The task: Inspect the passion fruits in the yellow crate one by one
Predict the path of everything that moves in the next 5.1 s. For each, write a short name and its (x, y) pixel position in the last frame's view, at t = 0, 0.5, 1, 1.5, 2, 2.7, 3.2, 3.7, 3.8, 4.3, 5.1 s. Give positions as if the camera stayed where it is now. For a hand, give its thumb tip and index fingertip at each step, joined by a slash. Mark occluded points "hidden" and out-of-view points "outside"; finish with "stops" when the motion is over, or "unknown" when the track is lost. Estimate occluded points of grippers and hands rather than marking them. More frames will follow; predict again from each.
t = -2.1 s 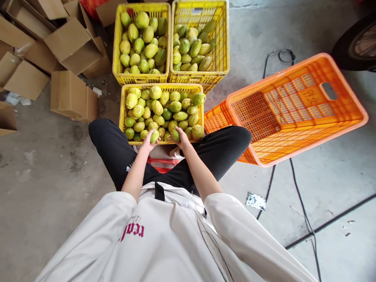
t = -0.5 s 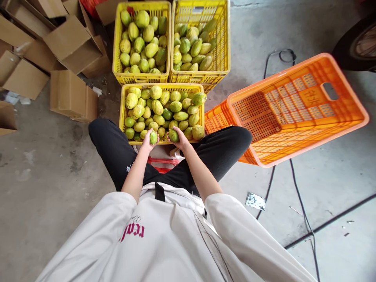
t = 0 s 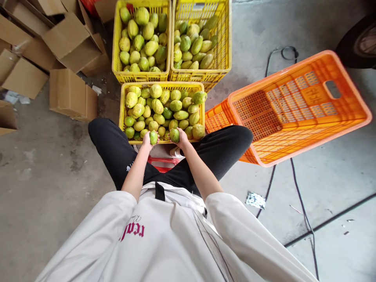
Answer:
dark green passion fruit: (153, 137) (153, 138) (154, 134) (153, 136) (154, 129) (152, 136) (157, 135) (193, 45) (207, 7) hidden hidden

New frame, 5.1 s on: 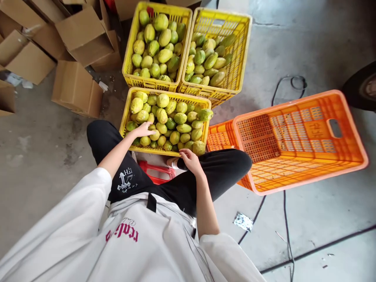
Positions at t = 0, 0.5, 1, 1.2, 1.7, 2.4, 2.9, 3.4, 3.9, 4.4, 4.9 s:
large yellow passion fruit: (154, 135) (156, 133) (141, 138) (143, 143) (142, 142) (143, 142) (138, 138) (144, 141) (141, 140) stops
small yellow-green passion fruit: hidden hidden hidden hidden (167, 139) (182, 147) (182, 148) (177, 148) stops
left hand: (154, 127)/(151, 122) (160, 141)/(158, 129) (144, 135)/(146, 131) (146, 142)/(150, 134) (140, 131)/(146, 134) (135, 131)/(146, 131) (134, 129)/(141, 128) (137, 132)/(146, 132) (139, 131)/(146, 131) (133, 131)/(142, 130) (136, 130)/(143, 129)
right hand: (181, 152)/(178, 151) (180, 152)/(178, 152) (159, 140)/(163, 136) (156, 142)/(162, 137) (167, 135)/(170, 133) (187, 139)/(184, 137) (184, 141)/(185, 138) (182, 138)/(179, 140) (177, 141)/(178, 140) (185, 139)/(181, 139) (181, 140)/(181, 139)

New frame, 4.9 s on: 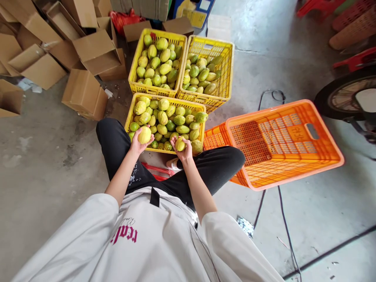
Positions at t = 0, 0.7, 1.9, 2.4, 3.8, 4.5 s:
left hand: (142, 127)/(148, 126) (137, 127)/(148, 130) (144, 126)/(152, 131) (150, 131)/(154, 130) (151, 130)/(152, 133) (139, 129)/(148, 130)

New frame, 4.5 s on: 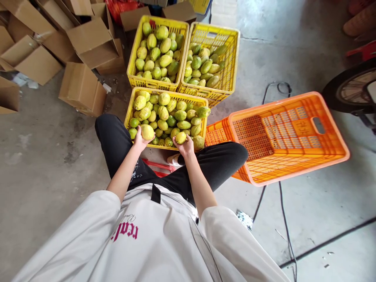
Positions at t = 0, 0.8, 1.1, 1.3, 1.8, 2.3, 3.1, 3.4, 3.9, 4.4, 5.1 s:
left hand: (139, 125)/(149, 126) (143, 128)/(150, 129) (141, 126)/(149, 126) (145, 124)/(150, 125) (147, 128)/(153, 128) stops
right hand: (185, 134)/(183, 133) (187, 138)/(184, 137) (186, 134)/(183, 133) (179, 134)/(178, 131) (175, 135)/(178, 132) (179, 131)/(173, 132) (181, 133)/(177, 133) (181, 132)/(178, 132) (181, 131)/(179, 134) (180, 134)/(178, 132) (182, 131)/(179, 133)

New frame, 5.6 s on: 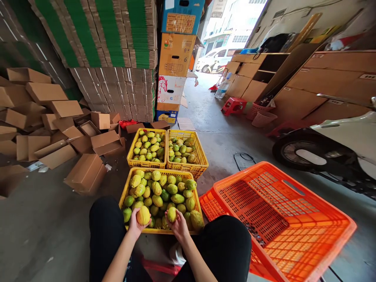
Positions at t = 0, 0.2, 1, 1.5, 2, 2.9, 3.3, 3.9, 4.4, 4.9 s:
small yellow-green passion fruit: (172, 215) (176, 218) (175, 217) (175, 218) (172, 218) (173, 220) (171, 216) (172, 222) (171, 221) (174, 218)

